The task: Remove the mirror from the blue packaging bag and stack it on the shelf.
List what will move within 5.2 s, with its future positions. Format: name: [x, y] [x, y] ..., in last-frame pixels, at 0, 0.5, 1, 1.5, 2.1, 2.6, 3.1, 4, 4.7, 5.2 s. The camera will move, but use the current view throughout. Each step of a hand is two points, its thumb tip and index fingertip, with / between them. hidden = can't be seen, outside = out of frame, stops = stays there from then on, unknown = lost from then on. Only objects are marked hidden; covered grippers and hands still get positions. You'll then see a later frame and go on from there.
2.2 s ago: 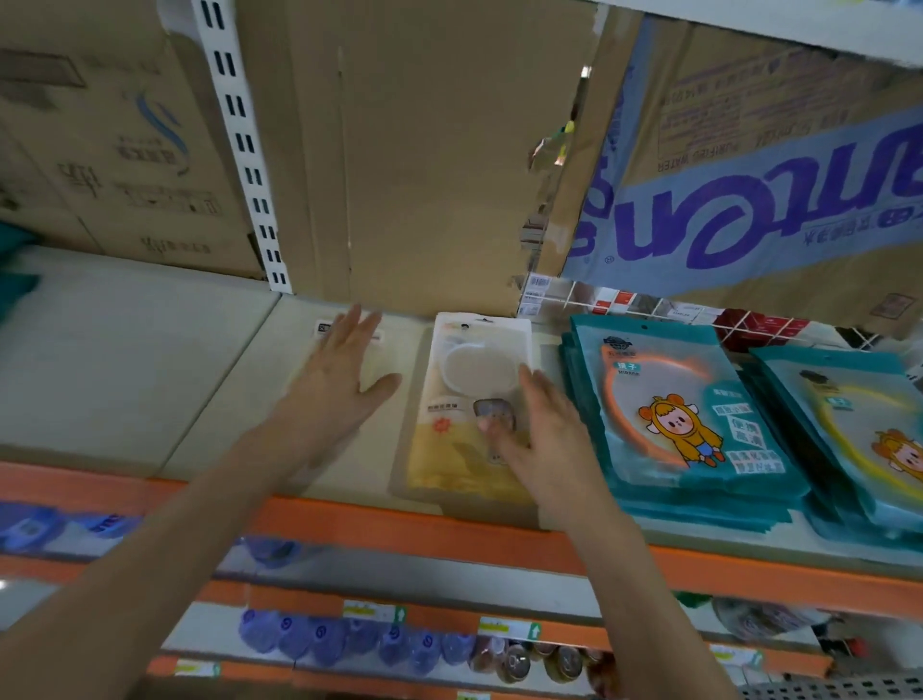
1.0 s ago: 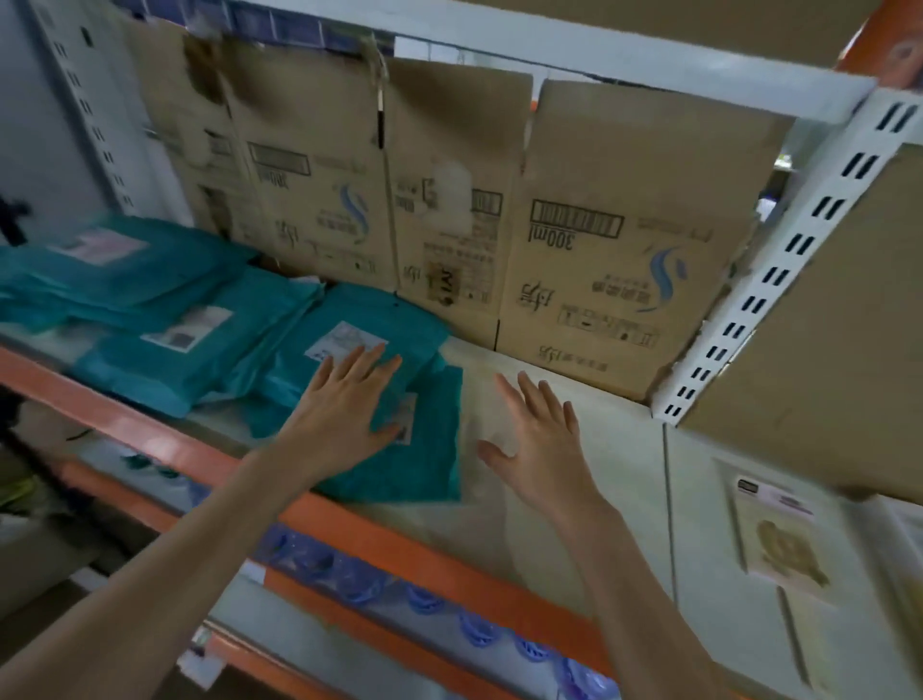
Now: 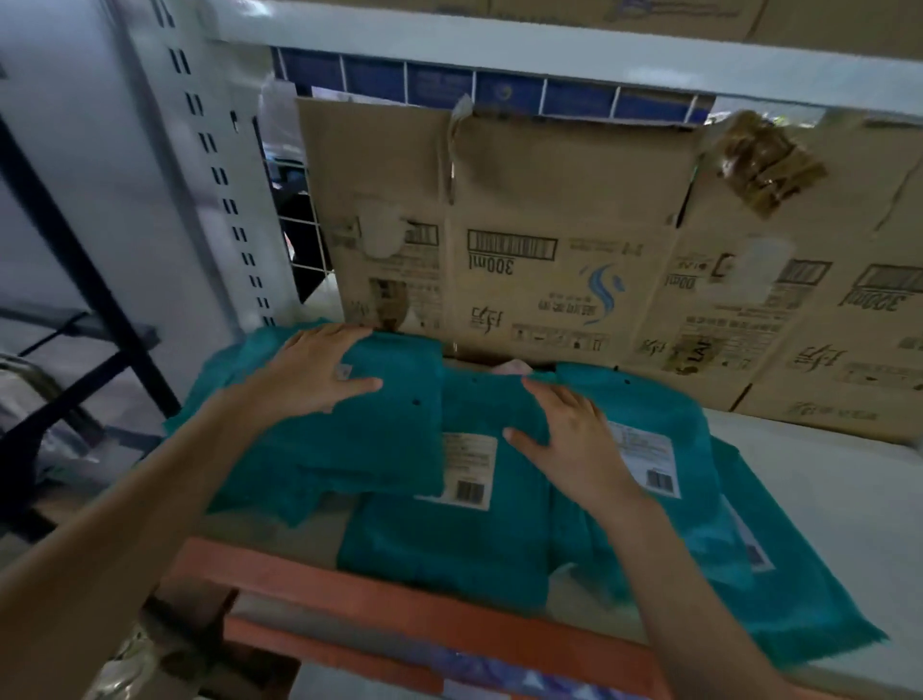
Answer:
teal bag with orange mirror: [335, 404] [335, 402] [311, 410] [269, 404] [203, 347] [240, 380] [596, 530] outside outside outside
teal bag with gray mirror: hidden hidden hidden [426, 412] [378, 387] [546, 470] outside outside outside outside
left hand: [387, 380]/[377, 326] [367, 396]/[367, 337] [332, 379]/[323, 349] [282, 359]/[296, 342] [214, 295]/[210, 280] [288, 332]/[296, 312] [643, 468]/[631, 425] outside outside outside
right hand: [502, 422]/[522, 368] [462, 395]/[479, 353] [439, 377]/[461, 347] [400, 365]/[431, 350] [391, 328]/[396, 297] [536, 397]/[537, 353] outside outside outside outside

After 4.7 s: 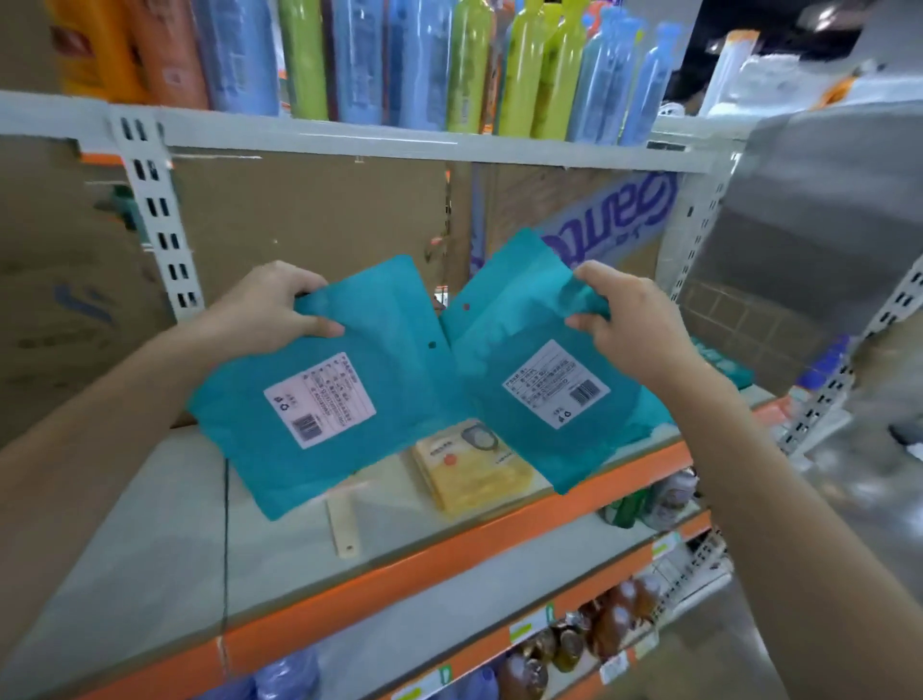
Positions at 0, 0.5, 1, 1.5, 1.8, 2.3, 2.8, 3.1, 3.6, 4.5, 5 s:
teal bag with orange mirror: [329, 387] [484, 319] [583, 297] [577, 358] [564, 370] stops
teal bag with gray mirror: [551, 364] [643, 309] [689, 274] [694, 265] [689, 265] [689, 288] [695, 291] [709, 278] [687, 283] [706, 319] [688, 345]
left hand: [347, 331]/[332, 325] [488, 284]/[480, 281] [558, 271]/[558, 266] [547, 326]/[540, 325] [548, 342]/[518, 334] [645, 293]/[652, 267] [672, 276]/[657, 273] [649, 279]/[635, 272] [638, 271]/[629, 218] [654, 317]/[643, 301] [649, 334]/[632, 320]
right hand: [570, 314]/[568, 277] [657, 274]/[654, 249] [679, 249]/[684, 231] [681, 241]/[686, 226] [678, 237]/[681, 224] [664, 252]/[664, 243] [652, 286]/[637, 278] [758, 248]/[694, 257] [694, 292]/[693, 285] [736, 326]/[730, 323] [716, 351]/[712, 347]

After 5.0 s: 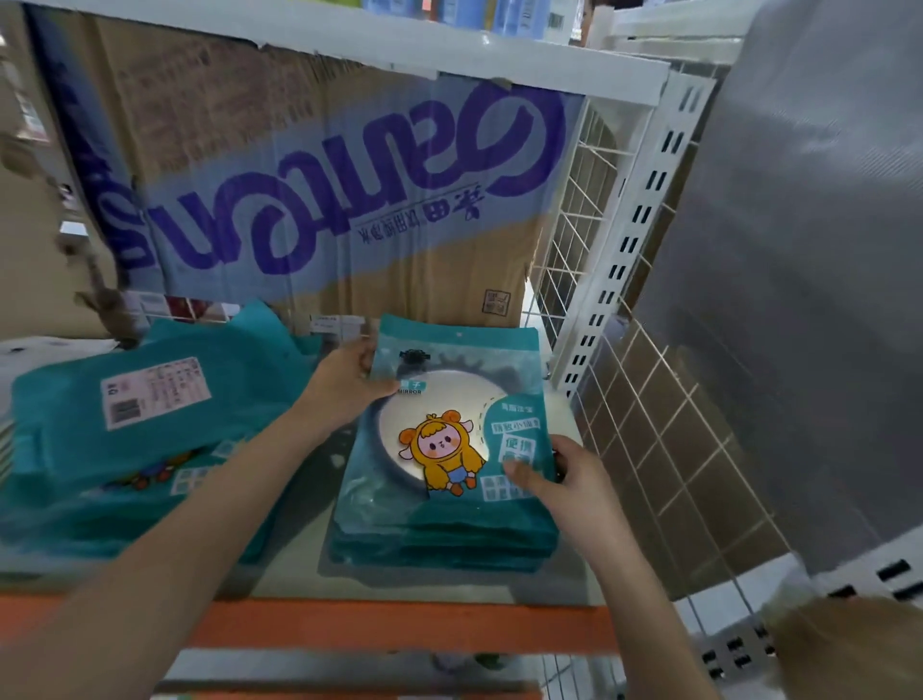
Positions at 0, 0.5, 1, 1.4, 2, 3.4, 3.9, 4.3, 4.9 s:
teal bag with orange mirror: [159, 397] [159, 397] [159, 397] [159, 397] [159, 397] [69, 283] [78, 276] [90, 228] [74, 243]
left hand: [402, 385]/[403, 354] [403, 388]/[399, 356] [404, 403]/[394, 372] [402, 405]/[393, 368] [251, 344]/[257, 282] outside/[21, 211] [19, 198]/outside outside outside/[23, 257]
right hand: [501, 461]/[513, 449] [509, 461]/[542, 423] [502, 470]/[521, 445] [503, 476]/[520, 449] [382, 419]/[414, 361] [177, 227]/[160, 231] [170, 215]/[207, 181] [233, 315]/[243, 281] [226, 188]/[229, 186]

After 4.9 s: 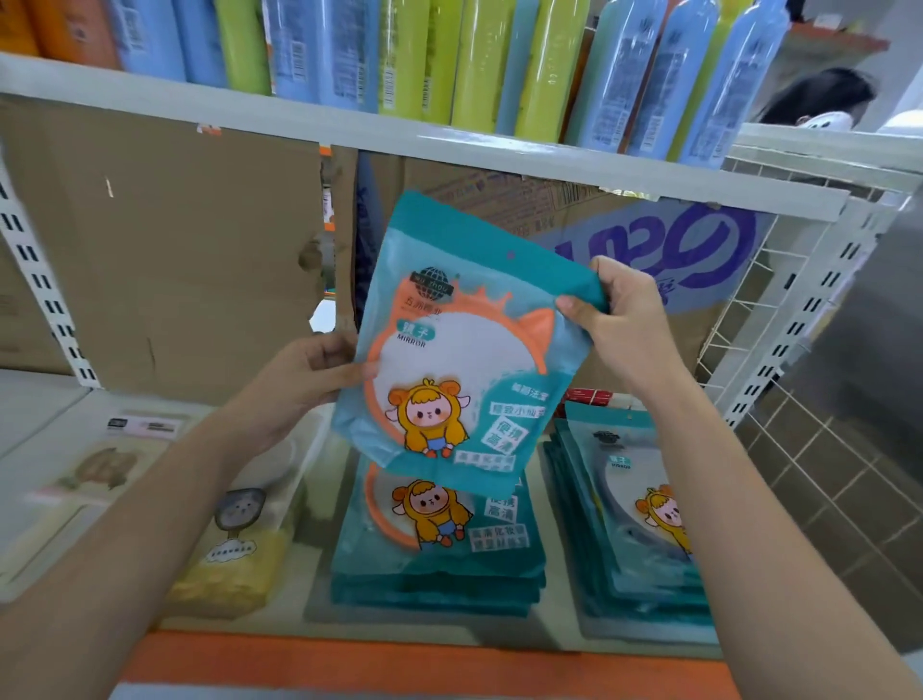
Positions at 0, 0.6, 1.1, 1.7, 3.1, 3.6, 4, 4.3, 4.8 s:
teal bag with orange mirror: [464, 346] [439, 413] [439, 462] [438, 477] [439, 457] stops
left hand: [384, 376]/[393, 351] [387, 376]/[391, 372] [409, 418]/[399, 403] [404, 434]/[395, 418] [350, 430]/[349, 377] [105, 484]/[110, 397] outside outside outside
right hand: [550, 299]/[577, 303] [495, 453]/[502, 423] [489, 533]/[511, 486] [493, 539]/[527, 480] [461, 468]/[490, 406] [165, 507]/[233, 409] outside outside outside

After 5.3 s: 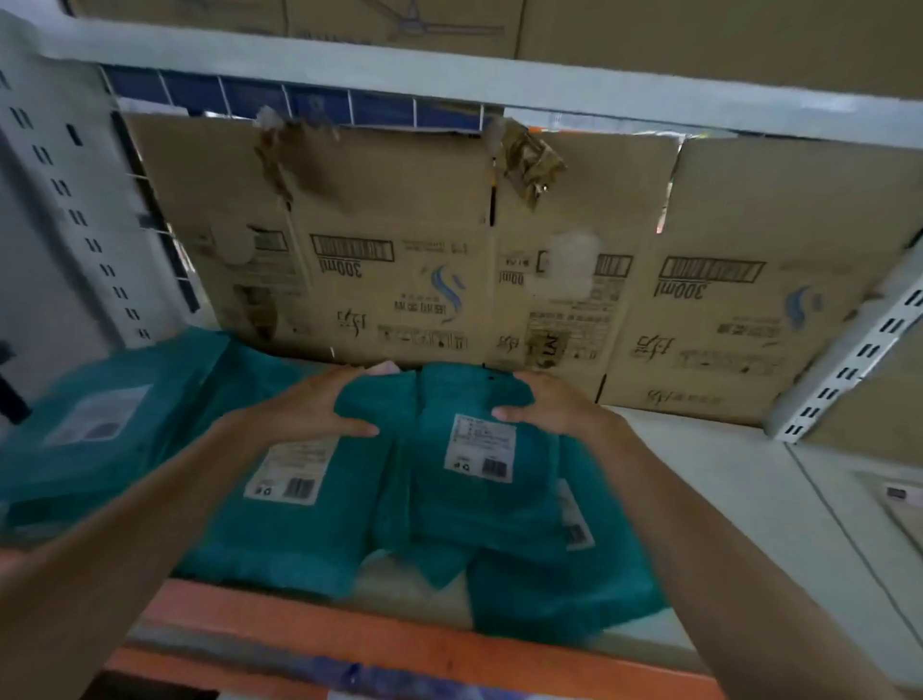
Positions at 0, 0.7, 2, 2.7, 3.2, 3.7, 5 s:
teal mirror bag with white label: [296, 479] [297, 474] [558, 392] outside outside outside outside
teal bag with pale blue mirror: [483, 450] [499, 451] [840, 461] outside outside outside outside
left hand: [384, 425]/[392, 369] [353, 410]/[345, 395] [597, 296]/[586, 286] outside outside outside outside
right hand: [489, 412]/[512, 369] [498, 403]/[516, 378] outside outside outside outside outside

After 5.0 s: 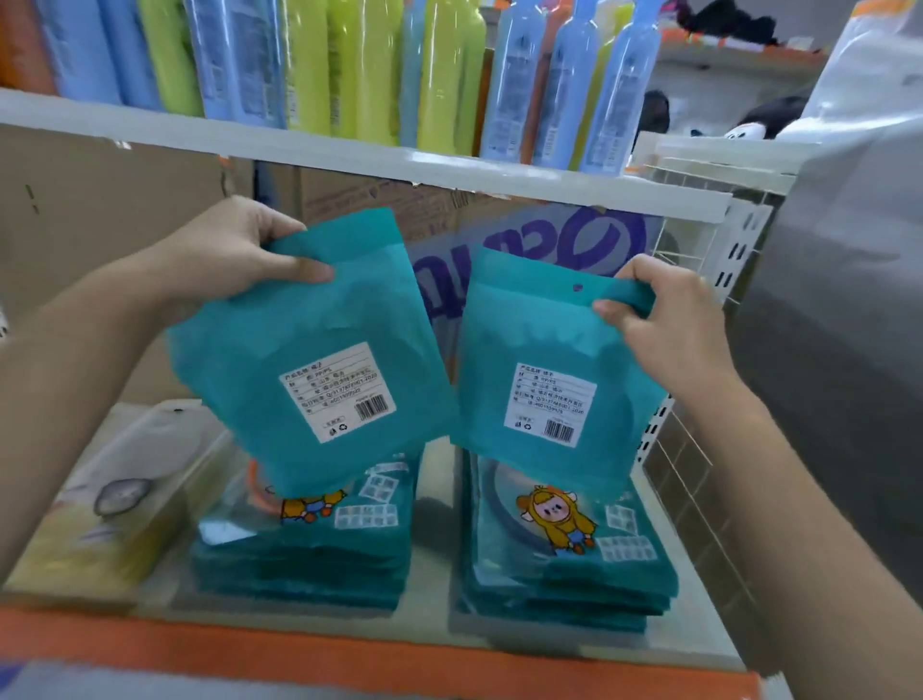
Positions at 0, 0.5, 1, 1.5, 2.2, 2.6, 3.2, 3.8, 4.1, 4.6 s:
teal mirror bag with white label: [320, 358] [317, 409] [319, 440] [293, 435] stops
teal bag with pale blue mirror: [552, 375] [564, 379] [555, 380] [506, 375] [478, 383] [482, 396] [510, 418] [504, 402] [515, 378] [543, 365]
left hand: [333, 290]/[346, 276] [299, 334]/[278, 325] [335, 368]/[308, 338] [476, 357]/[471, 339] [437, 353]/[443, 345] [415, 354]/[434, 350] [459, 365]/[468, 337] [457, 358]/[462, 336] [471, 340]/[437, 258] [485, 386]/[476, 376]
right hand: [593, 299]/[614, 300] [602, 308]/[620, 308] [593, 312]/[610, 312] [557, 300]/[566, 293] [523, 415]/[523, 398] [530, 423]/[528, 410] [561, 437]/[529, 427] [512, 463]/[522, 415] [545, 431]/[556, 418] [567, 431]/[572, 422]

